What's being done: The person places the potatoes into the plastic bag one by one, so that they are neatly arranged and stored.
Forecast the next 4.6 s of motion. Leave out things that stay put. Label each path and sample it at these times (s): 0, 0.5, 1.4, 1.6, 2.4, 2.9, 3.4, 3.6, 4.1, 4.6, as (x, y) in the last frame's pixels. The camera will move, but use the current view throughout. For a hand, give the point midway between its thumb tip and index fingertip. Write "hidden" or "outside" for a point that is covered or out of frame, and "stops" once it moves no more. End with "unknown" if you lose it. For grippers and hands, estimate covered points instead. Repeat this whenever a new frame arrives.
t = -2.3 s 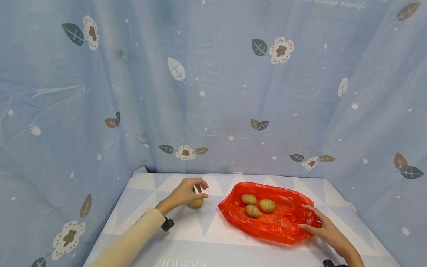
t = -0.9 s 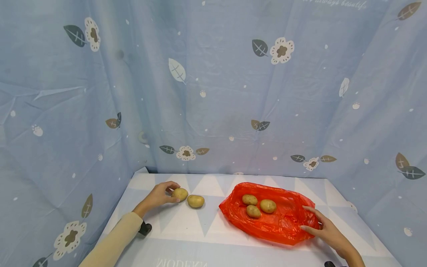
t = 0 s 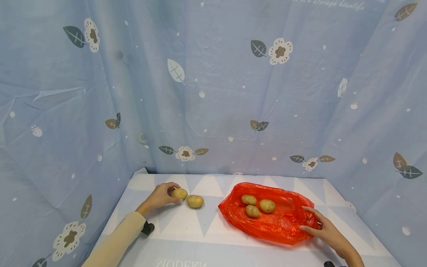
yellow potato: (179, 194) (178, 193) (182, 188) (185, 188) (198, 189) (207, 193) (214, 193) (220, 194) (232, 196) (242, 201)
left hand: (179, 195) (177, 195) (181, 189) (185, 189) (198, 192) (207, 195) (215, 196) (220, 196) (233, 199) (243, 204)

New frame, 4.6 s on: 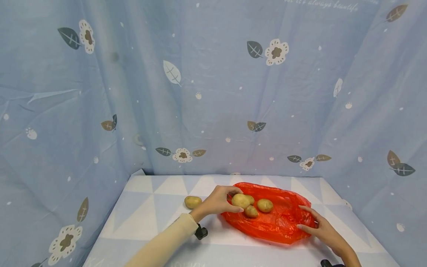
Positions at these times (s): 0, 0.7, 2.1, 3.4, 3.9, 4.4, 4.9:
yellow potato: (240, 201) (259, 207) (266, 217) stops
left hand: (241, 204) (260, 211) (268, 218) (252, 204) (226, 199) (203, 196) (191, 196)

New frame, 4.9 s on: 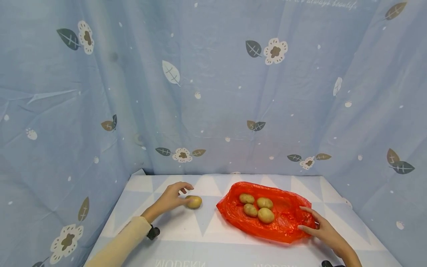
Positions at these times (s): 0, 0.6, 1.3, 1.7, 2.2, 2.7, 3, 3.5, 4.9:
yellow potato: (193, 202) (193, 202) (193, 202) (194, 202) (194, 203) (195, 201) (197, 197) (203, 195) (251, 199)
left hand: (191, 195) (190, 200) (192, 203) (194, 203) (195, 204) (196, 202) (197, 198) (203, 197) (252, 202)

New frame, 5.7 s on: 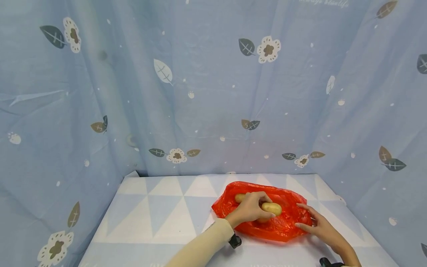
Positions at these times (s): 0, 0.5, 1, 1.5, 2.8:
yellow potato: (271, 208) (279, 213) (281, 214) (280, 215) (277, 215)
left hand: (272, 211) (280, 214) (282, 216) (281, 216) (254, 192)

